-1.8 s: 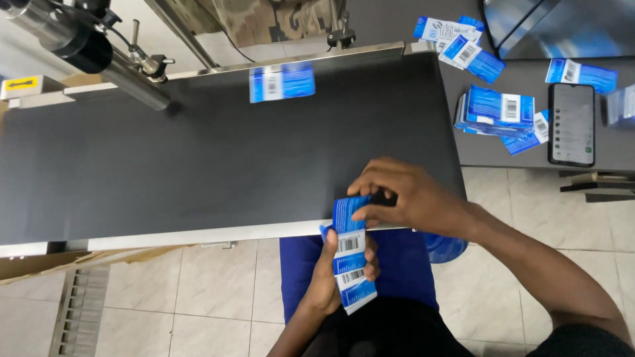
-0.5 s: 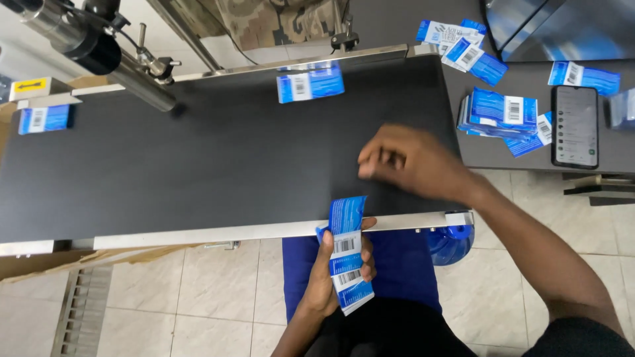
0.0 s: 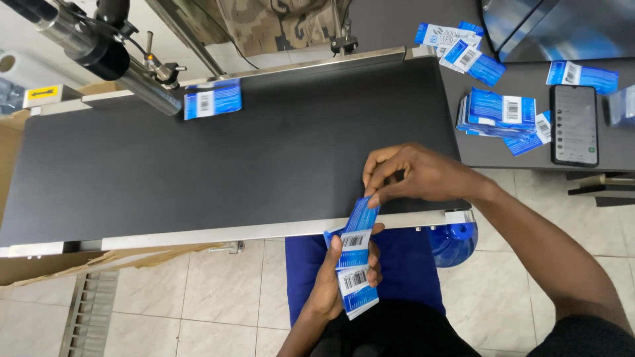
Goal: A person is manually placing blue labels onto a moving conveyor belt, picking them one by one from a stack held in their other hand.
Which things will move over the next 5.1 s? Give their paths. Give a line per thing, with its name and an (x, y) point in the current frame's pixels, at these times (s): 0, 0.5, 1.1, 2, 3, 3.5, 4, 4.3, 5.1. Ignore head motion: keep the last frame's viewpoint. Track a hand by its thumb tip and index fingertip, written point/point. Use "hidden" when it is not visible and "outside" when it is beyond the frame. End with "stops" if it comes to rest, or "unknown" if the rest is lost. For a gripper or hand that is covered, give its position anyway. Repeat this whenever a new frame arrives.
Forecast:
stack of blue labels: (354, 277) (347, 270) (362, 275) (354, 278) (355, 276) (349, 277) (348, 271) (356, 279) (342, 268)
blue barcode label: (357, 234) (384, 74) (272, 91) (272, 91) hidden hidden hidden hidden hidden
blue barcode label: hidden hidden (361, 258) (391, 86) (53, 126) (53, 126) (53, 126) (53, 126) hidden
blue barcode label: hidden hidden hidden (350, 239) (356, 238) (388, 91) (324, 82) stops
blue barcode label: hidden hidden hidden hidden hidden (347, 238) (346, 233) (354, 241) (357, 80)
left hand: (336, 237)/(382, 226) (327, 236)/(373, 223) (341, 235)/(380, 250) (331, 235)/(379, 225) (335, 235)/(383, 225) (328, 237)/(376, 225) (326, 231)/(373, 220) (335, 236)/(384, 228) (321, 234)/(370, 223)
right hand: (370, 204)/(364, 204) (406, 63)/(419, 41) (358, 227)/(363, 228) (417, 74)/(422, 61) (368, 209)/(362, 205) (410, 78)/(416, 62) (382, 132)/(379, 122) (358, 215)/(367, 211) (415, 70)/(424, 58)

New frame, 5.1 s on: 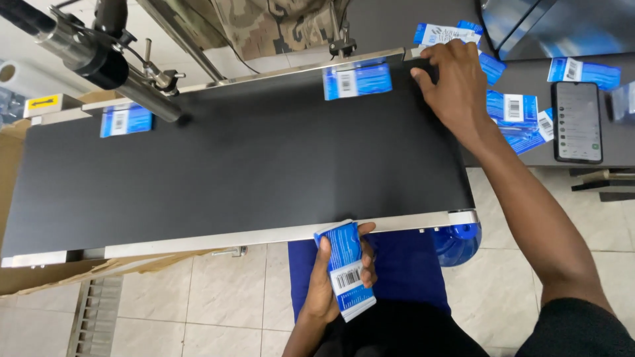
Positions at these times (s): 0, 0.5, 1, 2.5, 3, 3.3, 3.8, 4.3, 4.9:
stack of blue labels: (346, 273) (362, 279) (355, 280) (359, 276) (355, 273) (361, 270) (373, 269) (386, 284) (369, 282)
blue barcode label: (345, 268) (361, 273) (366, 121) (161, 120) (161, 120) hidden hidden hidden hidden
blue barcode label: hidden hidden (354, 275) (376, 112) (352, 81) (352, 81) (352, 81) (352, 81) hidden
blue barcode label: hidden hidden hidden (361, 272) (356, 268) (364, 264) (377, 263) (392, 277) (377, 239)
left hand: (324, 239)/(373, 226) (340, 243)/(379, 256) (331, 244)/(383, 231) (338, 241)/(389, 231) (332, 238)/(383, 227) (339, 235)/(389, 226) (355, 233)/(402, 226) (371, 247)/(407, 271) (353, 243)/(401, 236)
right hand: (416, 70)/(425, 58) (358, 233)/(368, 236) (394, 106)/(397, 93) (400, 101)/(406, 86) (406, 76)/(427, 50) (568, 111)/(561, 88) (592, 163)/(590, 146) (394, 247)/(390, 243) (386, 213)/(387, 209)

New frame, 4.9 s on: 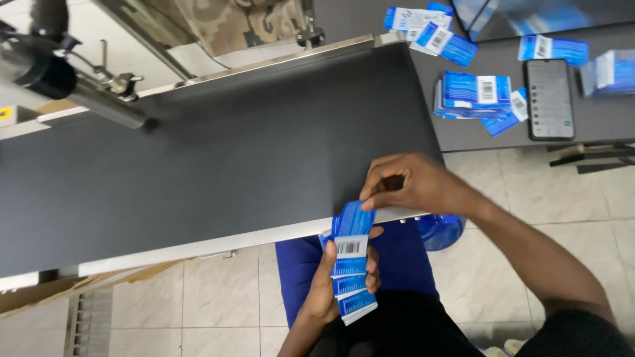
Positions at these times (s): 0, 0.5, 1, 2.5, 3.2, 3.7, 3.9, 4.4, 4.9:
stack of blue labels: (350, 281) (332, 277) (337, 276) (344, 285) (340, 282) (335, 279) (341, 281) (337, 278) (339, 272)
blue barcode label: (352, 238) (354, 63) (249, 92) (249, 92) hidden hidden hidden hidden hidden
blue barcode label: hidden (326, 254) (331, 250) (192, 110) (192, 110) (192, 110) hidden hidden hidden
blue barcode label: hidden hidden hidden (338, 264) (357, 106) (307, 78) stops
blue barcode label: hidden hidden hidden hidden (339, 232) (331, 227) (336, 232) (353, 86) (270, 89)
left hand: (331, 243)/(380, 230) (306, 245)/(356, 226) (312, 240)/(364, 224) (315, 244)/(363, 241) (318, 243)/(369, 228) (311, 241)/(361, 224) (319, 240)/(370, 227) (313, 244)/(365, 228) (314, 238)/(357, 219)
right hand: (362, 209)/(362, 205) (379, 51)/(388, 27) (336, 221)/(333, 202) (337, 226)/(339, 228) (385, 84)/(386, 74) (366, 118)/(367, 111) (343, 209)/(341, 195) (373, 70)/(378, 56) (344, 227)/(340, 209)

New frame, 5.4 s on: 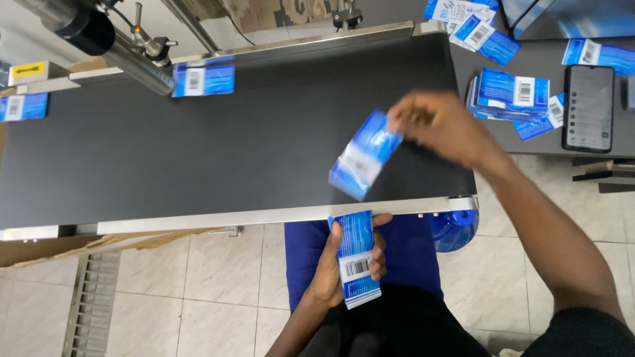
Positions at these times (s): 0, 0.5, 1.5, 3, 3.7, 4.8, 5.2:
blue barcode label: (365, 156) (361, 56) (361, 56) hidden hidden hidden hidden
blue barcode label: (355, 256) (350, 253) (379, 106) (138, 89) (138, 89) hidden hidden
blue barcode label: hidden hidden (354, 242) (385, 63) (257, 69) (257, 69) hidden
blue barcode label: hidden hidden hidden (349, 238) (353, 238) (273, 70) (273, 70)
blue barcode label: hidden hidden hidden hidden hidden (356, 255) (359, 224)
left hand: (336, 225)/(390, 218) (330, 220)/(385, 211) (334, 220)/(387, 212) (329, 222)/(382, 212) (335, 224)/(377, 226) (337, 222)/(377, 234) (336, 225)/(392, 217)
right hand: (391, 128)/(389, 121) (424, 60)/(424, 59) (407, 85)/(410, 73) (410, 49)/(418, 31) (362, 211)/(370, 210) (354, 216)/(361, 216) (365, 188)/(365, 189)

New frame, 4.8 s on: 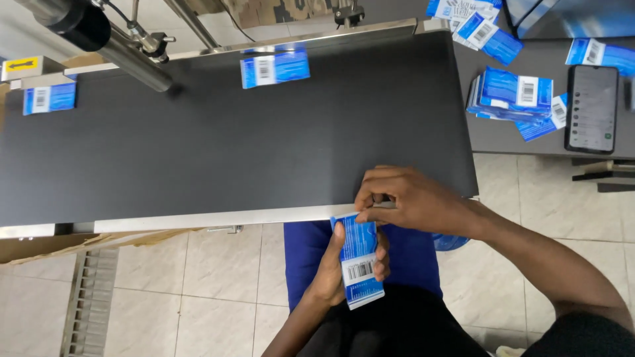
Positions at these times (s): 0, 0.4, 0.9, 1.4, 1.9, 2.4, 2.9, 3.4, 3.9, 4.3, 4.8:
stack of blue labels: (359, 264) (361, 270) (354, 262) (355, 261) (356, 266) (348, 266) (346, 268) (354, 266) (351, 264) (352, 257) (360, 264)
blue barcode label: (358, 258) (361, 227) (388, 83) (335, 64) (335, 64) (335, 64) (335, 64) hidden hidden hidden hidden
blue barcode label: hidden hidden (353, 259) (355, 258) (353, 251) (356, 214) (397, 56) (301, 66) stops
blue barcode label: hidden hidden hidden hidden hidden hidden (346, 223) (355, 223) (380, 73) (318, 63) (318, 63)
left hand: (339, 224)/(379, 236) (338, 228)/(394, 219) (334, 225)/(388, 217) (336, 224)/(390, 215) (335, 228)/(375, 231) (330, 228)/(384, 217) (324, 226)/(377, 213) (333, 225)/(386, 215) (331, 228)/(384, 218) (332, 221)/(385, 213) (341, 228)/(383, 243)
right hand: (356, 218)/(363, 218) (368, 190)/(368, 191) (423, 59)/(423, 53) (421, 85)/(419, 85) (358, 216)/(362, 215) (380, 183)/(372, 176) (427, 46)/(435, 30) (373, 200)/(367, 176) (403, 62)/(412, 45) (390, 157)/(386, 147) (363, 215)/(366, 218)

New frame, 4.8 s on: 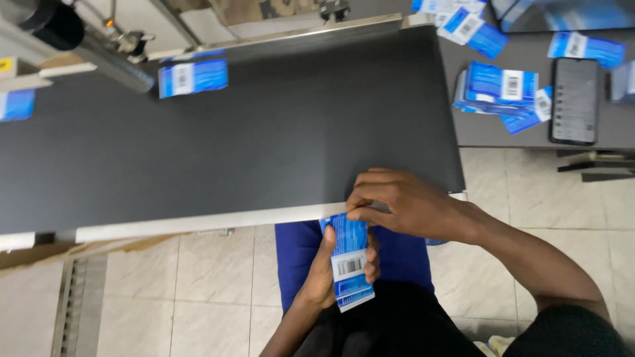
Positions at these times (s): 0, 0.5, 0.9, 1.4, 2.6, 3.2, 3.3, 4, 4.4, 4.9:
stack of blue labels: (349, 264) (349, 263) (346, 258) (348, 264) (347, 262) (336, 257) (335, 256) (344, 260) (346, 267) (335, 258)
blue barcode label: (348, 255) (367, 86) (344, 54) (344, 54) (344, 54) hidden hidden hidden hidden hidden
blue barcode label: hidden (352, 260) (347, 254) (339, 260) (116, 89) (116, 89) (116, 89) (116, 89) hidden hidden
blue barcode label: hidden hidden hidden hidden (346, 221) (359, 115) (359, 97) (258, 68) stops
blue barcode label: hidden hidden hidden hidden hidden (335, 253) (334, 252) (343, 256) (344, 256) (344, 163)
left hand: (329, 228)/(371, 241) (327, 229)/(381, 218) (324, 224)/(377, 213) (327, 228)/(366, 239) (328, 222)/(379, 213) (316, 222)/(367, 209) (315, 223)/(367, 209) (323, 225)/(364, 227) (327, 231)/(369, 238) (313, 227)/(367, 213)
right hand: (350, 215)/(353, 217) (398, 61)/(396, 57) (417, 70)/(415, 71) (343, 221)/(347, 219) (351, 199)/(348, 187) (375, 95)/(374, 83) (377, 79)/(377, 63) (352, 217)/(345, 198) (348, 220)/(339, 210) (365, 132)/(362, 127)

